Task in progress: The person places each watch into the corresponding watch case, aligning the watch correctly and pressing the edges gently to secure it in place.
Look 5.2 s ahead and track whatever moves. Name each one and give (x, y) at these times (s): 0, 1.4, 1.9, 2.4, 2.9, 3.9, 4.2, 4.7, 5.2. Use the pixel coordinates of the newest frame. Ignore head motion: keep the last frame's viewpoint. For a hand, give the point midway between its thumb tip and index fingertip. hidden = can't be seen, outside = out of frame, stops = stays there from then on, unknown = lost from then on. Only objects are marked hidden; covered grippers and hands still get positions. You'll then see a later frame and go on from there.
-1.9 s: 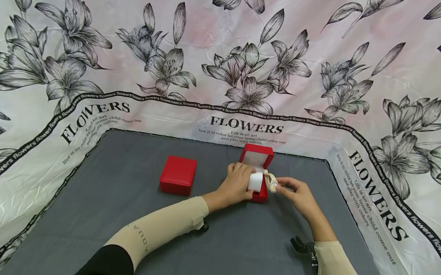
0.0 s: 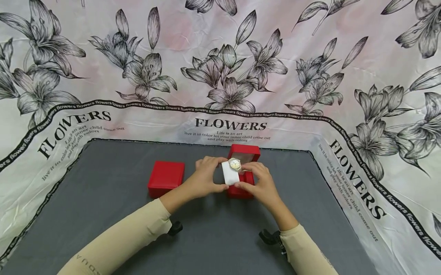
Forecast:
gold wristwatch with cream strap: (236, 164) (229, 163) (229, 162) (226, 169) (222, 167) (227, 169) (224, 171) (226, 172) (225, 176)
white watch cushion: (230, 173) (223, 169) (223, 166) (220, 171) (218, 169) (224, 171) (222, 173) stops
left hand: (231, 173) (224, 168) (223, 166) (221, 170) (217, 168) (223, 170) (222, 172) stops
right hand: (241, 176) (235, 176) (236, 177) (232, 172) (228, 170) (231, 172) (230, 172) stops

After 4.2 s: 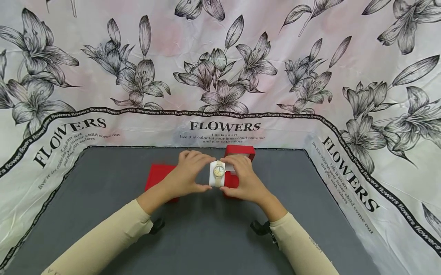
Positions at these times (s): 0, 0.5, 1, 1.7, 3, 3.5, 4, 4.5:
gold wristwatch with cream strap: (218, 172) (221, 173) (220, 177) (236, 175) (240, 179) stops
white watch cushion: (217, 174) (218, 175) (219, 177) (235, 176) (240, 179) stops
left hand: (217, 173) (219, 175) (220, 175) (235, 175) (240, 179) stops
right hand: (225, 173) (224, 173) (223, 176) (243, 176) (247, 179) stops

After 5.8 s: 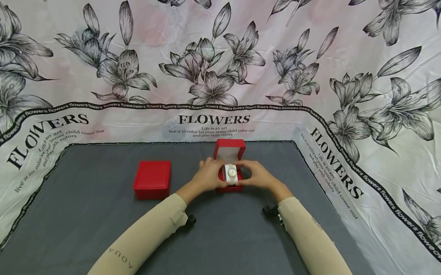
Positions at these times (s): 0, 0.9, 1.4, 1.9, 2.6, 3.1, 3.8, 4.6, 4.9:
red hinged watch box: (229, 166) (229, 166) (229, 166) (229, 166) (229, 165) (230, 167) (230, 170) (232, 175) (232, 175)
left hand: (232, 174) (230, 175) (229, 172) (222, 146) (223, 143) (225, 145) (225, 154) (226, 163) (226, 166)
right hand: (237, 174) (236, 174) (241, 172) (249, 141) (247, 145) (247, 147) (248, 155) (250, 164) (249, 166)

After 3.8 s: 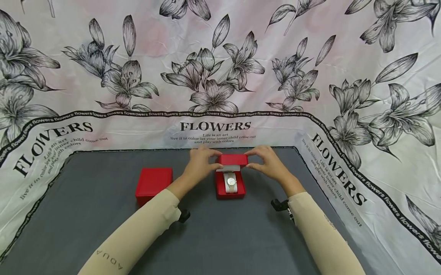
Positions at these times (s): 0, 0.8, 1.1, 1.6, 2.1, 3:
left hand: (226, 160) (227, 169) (227, 172) (227, 171) (226, 170) (226, 181)
right hand: (249, 160) (251, 170) (250, 172) (249, 170) (249, 170) (249, 181)

